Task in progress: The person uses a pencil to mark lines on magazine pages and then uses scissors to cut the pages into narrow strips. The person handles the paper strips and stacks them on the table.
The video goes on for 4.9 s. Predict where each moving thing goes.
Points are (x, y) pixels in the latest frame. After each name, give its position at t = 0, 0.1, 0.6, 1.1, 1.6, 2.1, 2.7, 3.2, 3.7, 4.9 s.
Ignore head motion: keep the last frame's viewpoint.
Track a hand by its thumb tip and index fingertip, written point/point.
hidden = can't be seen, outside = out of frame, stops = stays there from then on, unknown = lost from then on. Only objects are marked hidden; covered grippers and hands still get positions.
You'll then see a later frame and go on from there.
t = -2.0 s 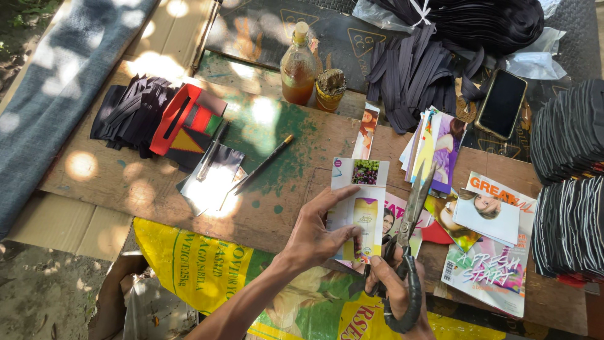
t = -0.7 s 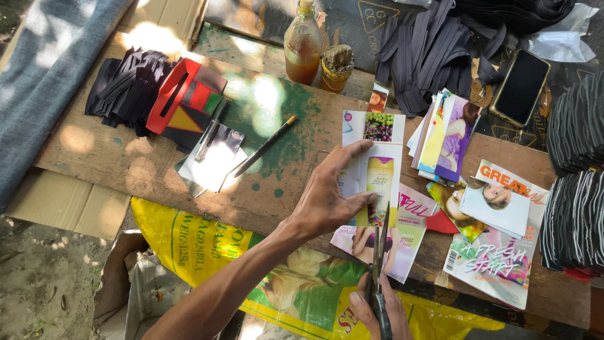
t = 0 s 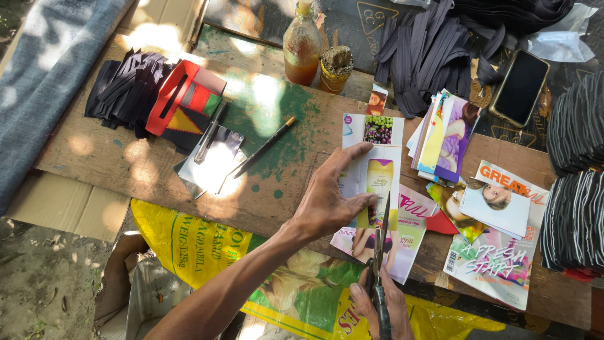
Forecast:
white magazine page stack: (372, 172) (372, 172) (370, 172) (369, 170) (367, 170) (367, 171) (367, 171) (368, 172) (379, 203) (380, 205)
left hand: (375, 200)/(368, 145) (375, 200)/(368, 144) (376, 199)/(368, 144) (375, 198)/(366, 145) (374, 198)/(366, 145) (373, 198)/(365, 146) (373, 197)/(365, 146) (372, 198)/(365, 147) (382, 229)/(378, 173) (383, 230)/(379, 177)
right hand: (355, 286)/(360, 281) (355, 285)/(359, 280) (355, 285)/(360, 282) (355, 284)/(361, 287) (354, 284)/(361, 290) (355, 284)/(363, 294) (354, 285)/(364, 297) (353, 287)/(365, 301) (362, 287)/(364, 290) (360, 289)/(366, 299)

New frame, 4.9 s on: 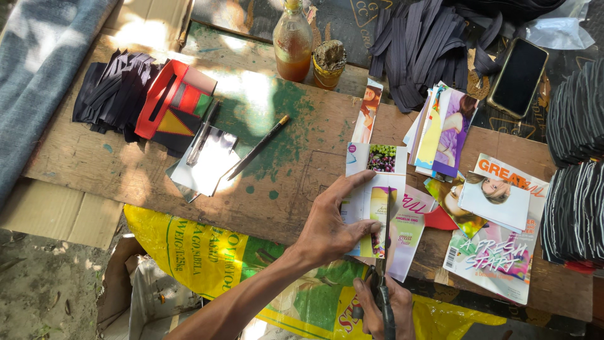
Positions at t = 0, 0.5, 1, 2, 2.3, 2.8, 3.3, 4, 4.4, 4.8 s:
large black-handled scissors: (381, 264) (391, 269) (391, 269) (390, 266) (390, 266) (391, 268) (392, 269) (409, 255) (410, 246) (403, 243)
white magazine page stack: (374, 201) (376, 225) (376, 227) (375, 227) (375, 227) (374, 239) (374, 246) (362, 230) (364, 227) (364, 224)
left hand: (377, 227)/(372, 173) (381, 243)/(380, 195) (382, 246)/(379, 191) (380, 244)/(376, 189) (381, 245)/(378, 192) (382, 256)/(382, 203) (382, 264)/(382, 210) (375, 247)/(375, 194) (367, 242)/(374, 206) (359, 249)/(361, 205)
right hand: (358, 284)/(363, 294) (362, 280)/(362, 272) (365, 281)/(363, 273) (363, 281)/(361, 281) (361, 282)/(360, 282) (367, 294)/(364, 274) (365, 294)/(364, 285) (400, 269)/(383, 268) (377, 261)/(375, 262) (372, 257)/(373, 261)

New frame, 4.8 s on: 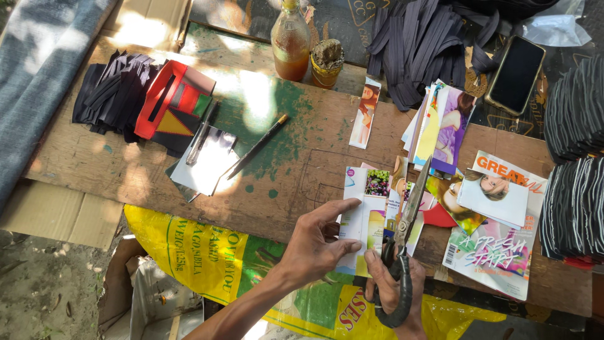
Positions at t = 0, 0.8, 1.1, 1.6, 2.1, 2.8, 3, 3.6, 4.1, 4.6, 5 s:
large black-handled scissors: (401, 241) (411, 235) (435, 192) (419, 236) (370, 255) stops
white magazine page stack: (362, 222) (365, 227) (371, 238) (349, 157) (365, 145) (367, 149) (365, 150) (365, 151) stops
left hand: (357, 246)/(359, 203) (359, 248)/(364, 202) (363, 264)/(373, 218) (345, 181)/(345, 140) (362, 174)/(361, 125) (364, 183)/(361, 132) (364, 183)/(362, 132) (361, 183)/(359, 133) stops
right hand: (371, 255)/(372, 259) (380, 250)/(381, 250) (400, 210)/(398, 215) (410, 244)/(400, 244) (342, 292)/(350, 275) (345, 275)/(351, 269) (346, 273)/(353, 271) (348, 271)/(356, 274) (350, 272)/(358, 277) (352, 272)/(363, 283) (351, 273)/(363, 283)

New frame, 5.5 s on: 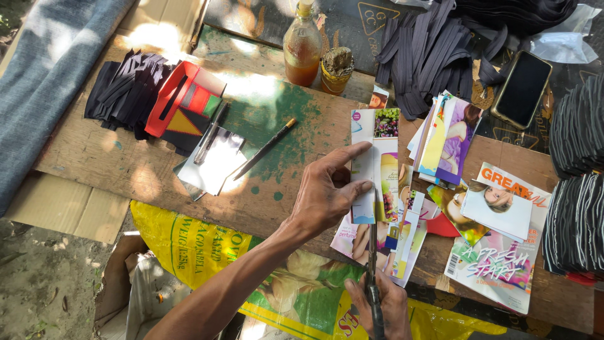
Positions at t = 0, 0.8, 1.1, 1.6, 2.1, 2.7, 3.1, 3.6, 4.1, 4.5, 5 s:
large black-handled scissors: (372, 262) (378, 261) (379, 261) (379, 261) (379, 261) (383, 265) (384, 265) (384, 264) (382, 267) (387, 263) (388, 263)
white magazine page stack: (374, 166) (382, 188) (383, 188) (382, 189) (382, 189) (381, 209) (381, 209) (380, 209) (377, 212) (378, 232) (378, 234)
left hand: (368, 186)/(367, 144) (376, 209)/(376, 158) (377, 209)/(377, 157) (377, 209)/(376, 159) (376, 202)/(376, 160) (378, 220)/(381, 172) (380, 220)/(382, 173) (379, 221)/(382, 174) (377, 211)/(379, 172) (381, 230)/(384, 186) (382, 232)/(386, 185)
right hand: (350, 281)/(364, 291) (355, 282)/(361, 285) (358, 282)/(361, 284) (358, 280)/(363, 289) (356, 281)/(363, 290) (358, 280)/(362, 281) (360, 279)/(364, 285) (360, 278)/(365, 289) (356, 281)/(363, 293) (357, 281)/(361, 270) (362, 283)/(361, 270)

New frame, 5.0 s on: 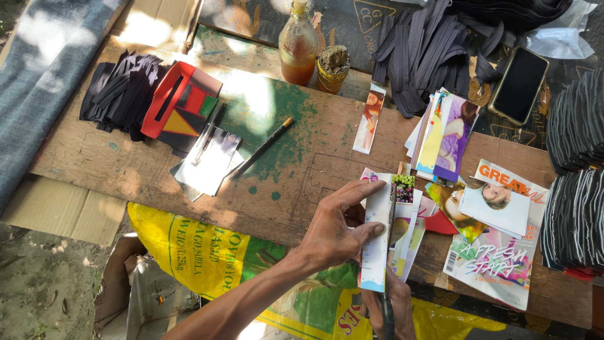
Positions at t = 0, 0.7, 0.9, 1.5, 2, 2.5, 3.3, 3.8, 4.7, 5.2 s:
large black-handled scissors: (388, 260) (388, 260) (388, 260) (388, 261) (387, 261) (383, 257) (422, 254) (419, 253) (434, 251) (475, 236)
white magazine page stack: (377, 231) (376, 232) (376, 232) (377, 246) (376, 242) (373, 232) (386, 110) (381, 108) stops
paper strips with grape picture: hidden hidden hidden hidden hidden (392, 203) (392, 203) (386, 195) (376, 117) (375, 116)
left hand: (381, 230)/(384, 182) (381, 230)/(382, 182) (381, 230)/(382, 183) (381, 244)/(385, 197) (381, 240)/(383, 194) (375, 229)/(379, 185) (376, 108)/(384, 90) (382, 173)/(385, 151) (383, 93)/(385, 61) (420, 134)/(414, 124)
right hand: (361, 280)/(361, 267) (363, 278)/(361, 275) (363, 278)/(361, 278) (365, 284)/(362, 278) (364, 280)/(363, 277) (362, 270)/(359, 267) (399, 269)/(402, 279) (397, 261)/(396, 272) (413, 264)/(419, 279) (460, 256)/(503, 253)

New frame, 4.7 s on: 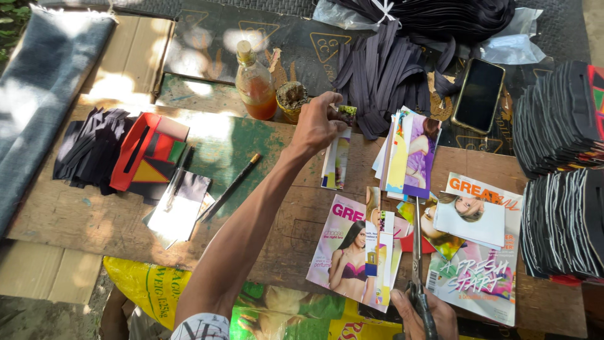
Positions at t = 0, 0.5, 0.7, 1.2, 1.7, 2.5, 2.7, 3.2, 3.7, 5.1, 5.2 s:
large black-handled scissors: (417, 276) (455, 257) (445, 253) (437, 280) stops
purple and yellow magazine cutouts: (413, 154) (413, 154) (412, 154) (411, 157) (414, 154) (412, 155) (415, 155) (418, 153) (399, 210) (367, 269) (371, 265)
left hand: (343, 125)/(340, 95) (384, 161)/(378, 151) (393, 142)/(387, 135) (383, 143)/(387, 144) (393, 152)/(396, 153) (384, 158)/(388, 164) (390, 158)/(395, 161) (412, 158)/(405, 131) (386, 218)/(394, 198) (364, 268)/(374, 248) (358, 277)/(368, 268)
right hand: (395, 292)/(404, 308) (442, 279)/(485, 273) (431, 280)/(452, 260) (405, 197)/(415, 162) (400, 200)/(414, 160) (398, 198)/(412, 164) (398, 197)/(414, 163) (409, 194)/(418, 164) (435, 192)/(431, 181) (378, 232)/(376, 210) (388, 231)/(387, 207)

